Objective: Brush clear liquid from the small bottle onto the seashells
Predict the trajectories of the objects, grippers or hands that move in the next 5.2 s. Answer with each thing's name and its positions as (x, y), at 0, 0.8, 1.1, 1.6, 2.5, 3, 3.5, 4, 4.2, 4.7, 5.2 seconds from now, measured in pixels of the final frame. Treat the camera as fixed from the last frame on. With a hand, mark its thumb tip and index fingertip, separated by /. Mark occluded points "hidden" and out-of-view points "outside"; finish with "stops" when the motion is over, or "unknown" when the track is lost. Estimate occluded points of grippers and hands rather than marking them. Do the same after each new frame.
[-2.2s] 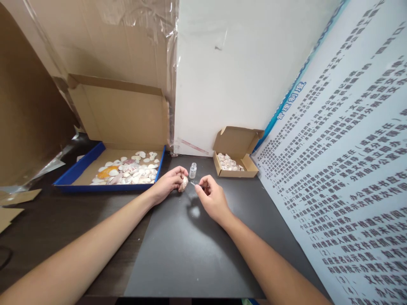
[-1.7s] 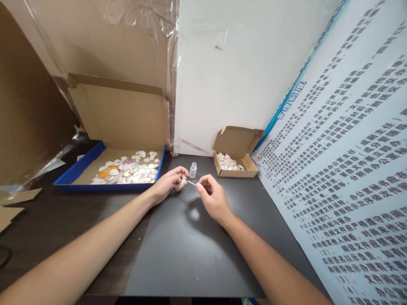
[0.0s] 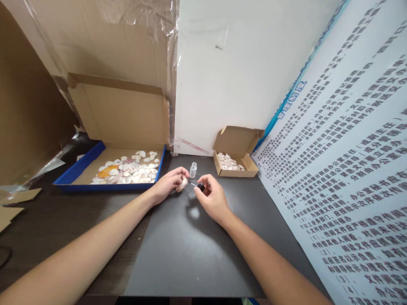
small white seashell: (182, 184) (182, 184) (183, 185) (183, 186) (184, 184) (185, 184) (187, 185) (186, 179) (186, 177) (188, 179) (188, 182)
black bottle cap with applicator brush: (198, 186) (197, 185) (197, 186) (196, 187) (198, 185) (197, 184) (201, 182) (202, 181) (205, 182) stops
left hand: (183, 184)/(187, 178) (183, 185)/(188, 178) (183, 187)/(190, 180) (182, 187)/(189, 179) (183, 187)/(189, 179) (185, 184)/(188, 176) (188, 183)/(188, 176) (189, 178)/(188, 173) (188, 176)/(186, 173) (190, 179)/(190, 181) (190, 183)/(188, 183)
right hand: (196, 189)/(199, 185) (196, 187)/(199, 185) (196, 188)/(199, 185) (196, 189)/(198, 188) (197, 186)/(199, 189) (197, 186)/(201, 184) (200, 180)/(203, 185) (201, 183)/(205, 182) (205, 185)/(208, 183) (204, 185)/(207, 183) (206, 182)/(209, 183)

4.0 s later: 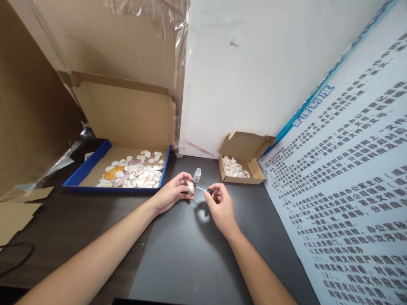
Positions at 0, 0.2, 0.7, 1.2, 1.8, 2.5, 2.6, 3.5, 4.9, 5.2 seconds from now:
left hand: (193, 188)/(192, 181) (192, 185)/(190, 181) (194, 188)/(193, 189) stops

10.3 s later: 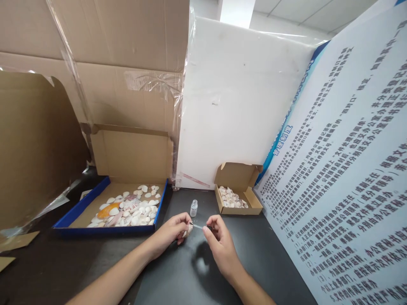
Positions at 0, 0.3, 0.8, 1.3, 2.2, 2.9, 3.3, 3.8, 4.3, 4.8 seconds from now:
black bottle cap with applicator brush: (204, 228) (204, 227) (203, 231) (202, 230) (206, 227) (205, 225) (208, 229) (206, 229) (213, 224) (208, 224)
right hand: (204, 226)/(207, 229) (204, 227)/(209, 229) (203, 228)/(207, 230) (202, 230)/(207, 229) (207, 227)/(210, 229) (206, 227)/(209, 228) (208, 228)/(213, 230) (206, 230)/(212, 231) (213, 224)/(215, 224) (209, 227)/(209, 227)

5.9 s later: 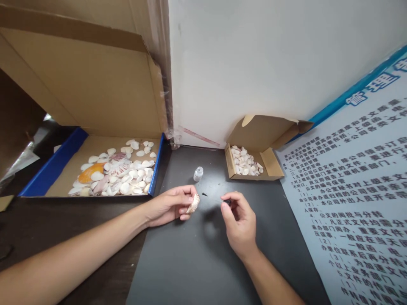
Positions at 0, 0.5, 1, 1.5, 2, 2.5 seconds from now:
small white seashell: (193, 203) (192, 205) (194, 205) (192, 206) (193, 210) (196, 218)
black bottle cap with applicator brush: (222, 201) (213, 205) (218, 206) (219, 207) (220, 202) (207, 206)
left hand: (196, 202)/(193, 201) (194, 202)/(194, 199) (194, 206)/(194, 200) (193, 207)/(192, 201) (193, 210)/(195, 208) (197, 223)/(199, 219)
right hand: (222, 204)/(220, 202) (214, 206)/(213, 204) (217, 205)/(220, 204) (220, 207)/(224, 205) (218, 204)/(226, 204) (205, 212)/(209, 206)

